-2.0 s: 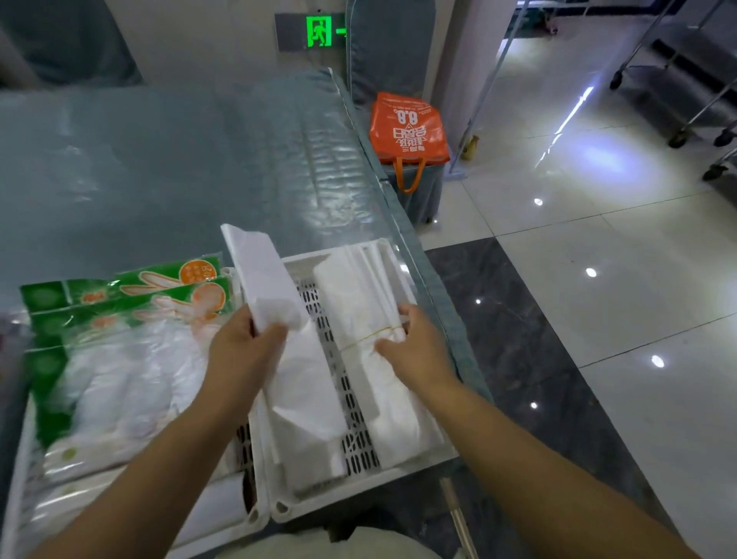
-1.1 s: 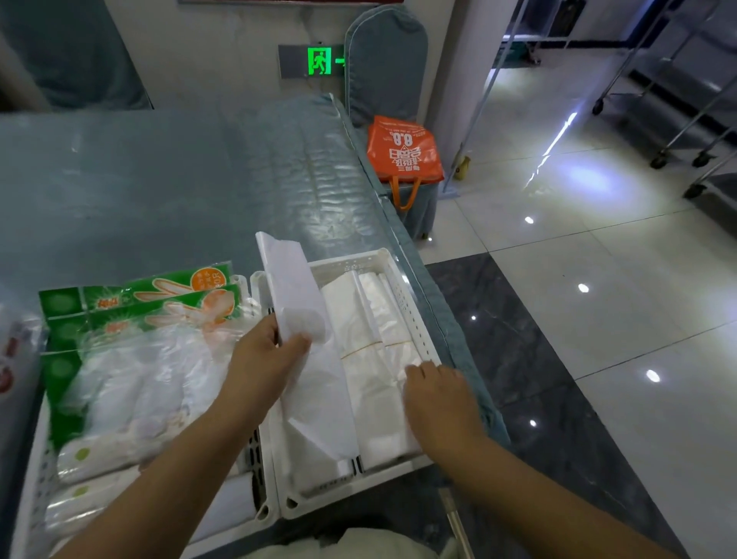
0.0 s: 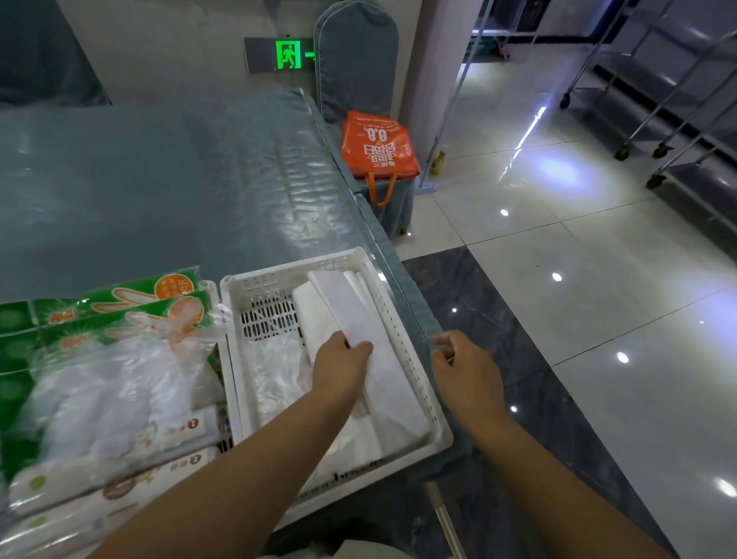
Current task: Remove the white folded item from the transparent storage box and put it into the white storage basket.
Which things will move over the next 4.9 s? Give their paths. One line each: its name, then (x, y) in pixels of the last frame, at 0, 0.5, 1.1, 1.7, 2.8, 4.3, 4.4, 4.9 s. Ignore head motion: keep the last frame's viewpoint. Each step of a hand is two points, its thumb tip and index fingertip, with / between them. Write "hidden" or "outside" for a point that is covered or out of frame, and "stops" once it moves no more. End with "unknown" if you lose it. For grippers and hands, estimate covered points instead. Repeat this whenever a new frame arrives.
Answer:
white folded sheet: (368, 355) (375, 350) (359, 323) stops
left hand: (367, 341)/(363, 343) (363, 344)/(351, 337) (373, 434)/(372, 411) (394, 370)/(399, 359) outside unknown
right hand: (435, 348)/(433, 341) (407, 352)/(403, 345) (406, 367)/(399, 361) (402, 381)/(414, 378) (24, 359)/(63, 363) outside outside outside

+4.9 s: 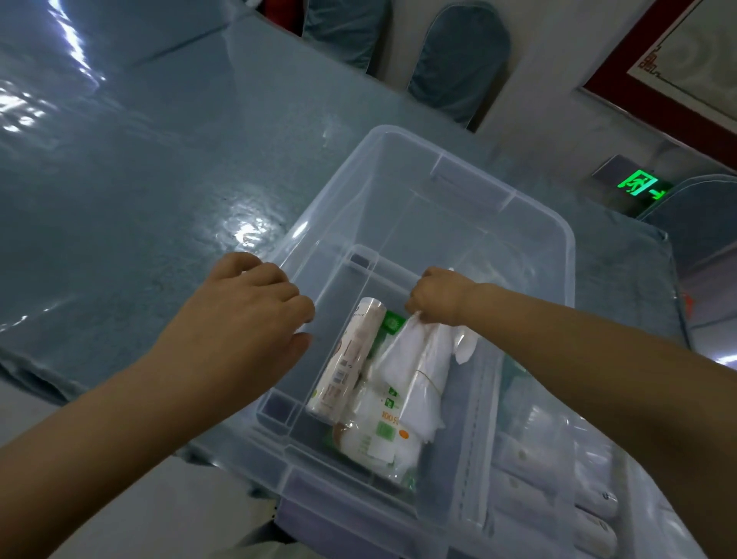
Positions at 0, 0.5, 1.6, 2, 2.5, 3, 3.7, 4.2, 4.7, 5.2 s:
small rubber-banded bundle of white bags: (403, 352) (381, 247) (416, 196) (664, 261) outside outside outside outside (693, 546) (696, 556)
small rubber-banded bundle of folded white bags: (431, 383) (431, 383) (443, 282) outside outside outside outside outside outside outside
loose folded translucent plastic bags: (685, 538) (685, 538) (685, 538) (685, 538) (685, 538) (685, 538) (656, 557) outside outside outside
left hand: (301, 342)/(295, 328) (355, 250)/(350, 245) (387, 214)/(369, 212) (629, 285)/(650, 280) outside (685, 540)/(681, 512) (655, 512)/(652, 471) (700, 522)/(702, 503) outside outside
right hand: (418, 309)/(411, 305) (417, 236)/(414, 208) (469, 287)/(468, 274) (700, 297)/(675, 281) outside outside outside outside (698, 545)/(698, 554) outside

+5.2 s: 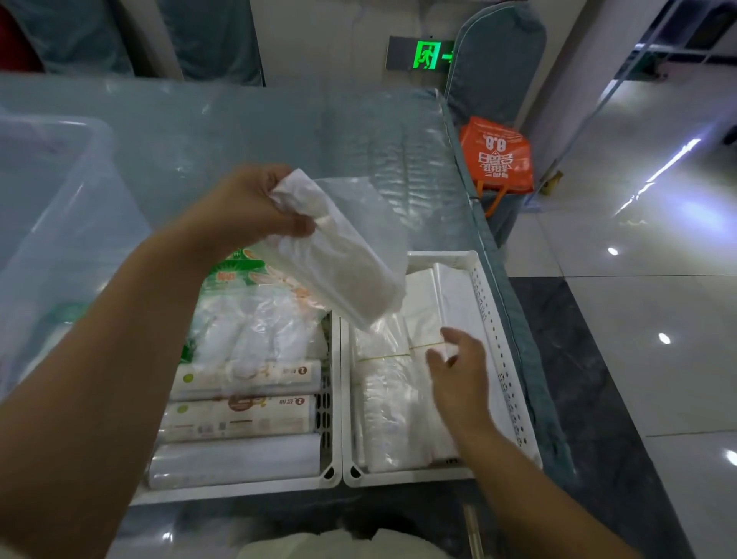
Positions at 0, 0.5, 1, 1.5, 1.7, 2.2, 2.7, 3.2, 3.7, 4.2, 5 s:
loose folded translucent plastic bags: (343, 251) (391, 392) (393, 401) (387, 407) (387, 407) (377, 376) (383, 385) (378, 388) (373, 418) stops
left hand: (315, 230)/(315, 207) (381, 347)/(389, 325) (383, 340)/(411, 337) (381, 357)/(419, 355) (380, 348)/(404, 354) (365, 320)/(380, 322) (382, 319)/(397, 296) (388, 320)/(384, 300) (425, 388)/(441, 363) (274, 355)/(286, 327) (201, 371)/(218, 336)
right hand: (430, 346)/(438, 326) (411, 398)/(415, 357) (419, 406)/(423, 371) (414, 404)/(416, 390) (392, 407)/(401, 381) (373, 436)/(381, 382) (404, 417)/(424, 371) (406, 422)/(408, 369) (441, 385)/(453, 349) (373, 345)/(367, 317) (290, 323)/(294, 316)

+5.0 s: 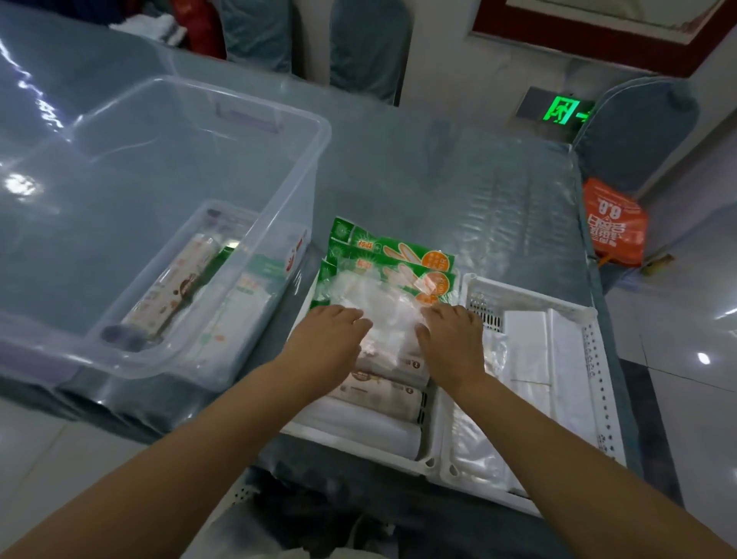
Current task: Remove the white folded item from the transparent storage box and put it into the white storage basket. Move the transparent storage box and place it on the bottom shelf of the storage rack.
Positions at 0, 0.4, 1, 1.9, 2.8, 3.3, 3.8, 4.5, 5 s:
transparent storage box: (161, 236) (161, 236) (255, 245) (315, 160) outside outside outside outside outside
left hand: (357, 337)/(373, 313) (282, 253)/(302, 241) outside/(21, 178) outside outside outside outside outside outside
right hand: (423, 322)/(424, 317) (369, 281)/(363, 275) (200, 264)/(235, 257) (226, 240)/(237, 234) unknown

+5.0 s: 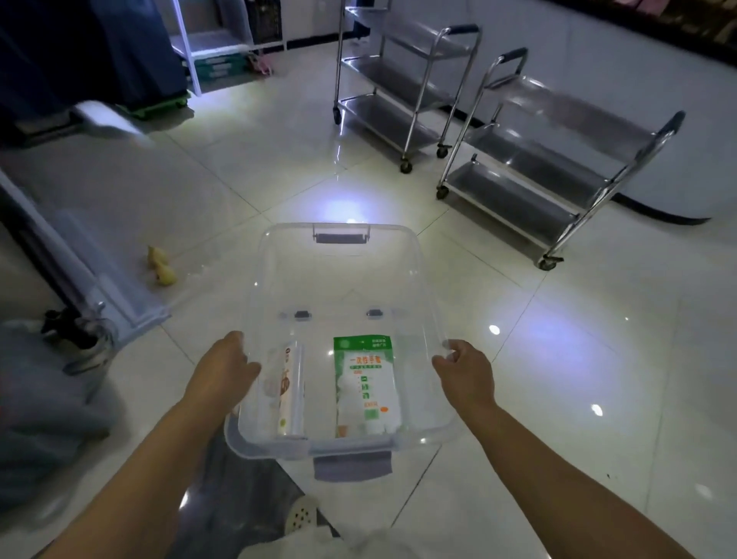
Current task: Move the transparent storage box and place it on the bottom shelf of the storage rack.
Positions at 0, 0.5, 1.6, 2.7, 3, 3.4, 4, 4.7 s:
transparent storage box: (343, 349) (340, 205) (264, 60) outside outside outside outside outside
left hand: (257, 361)/(244, 344) (281, 211)/(270, 201) (222, 65)/(211, 58) outside outside outside outside (199, 1)/(194, 2)
right hand: (436, 356)/(444, 341) (404, 205)/(409, 202) (308, 59)/(311, 58) (256, 4)/(259, 4) outside outside outside outside/(238, 1)

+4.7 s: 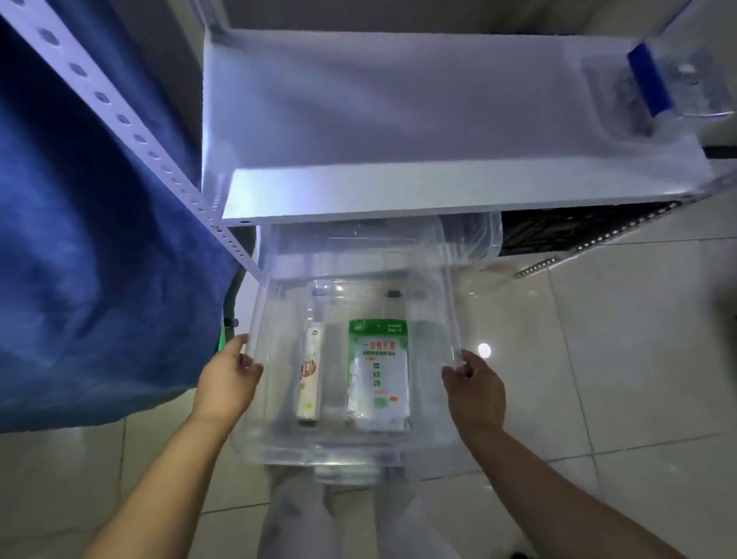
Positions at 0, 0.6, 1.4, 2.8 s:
transparent storage box: (355, 346) (351, 278) (350, 263) (334, 268)
transparent plastic box lid: (474, 239) (474, 239) (475, 235) (354, 263)
left hand: (255, 365)/(248, 338) (275, 295)/(273, 282) (280, 296)/(283, 298) (244, 312)/(242, 301)
right hand: (448, 370)/(450, 360) (424, 271)/(429, 270) (490, 235)/(482, 245) (286, 292)/(286, 279)

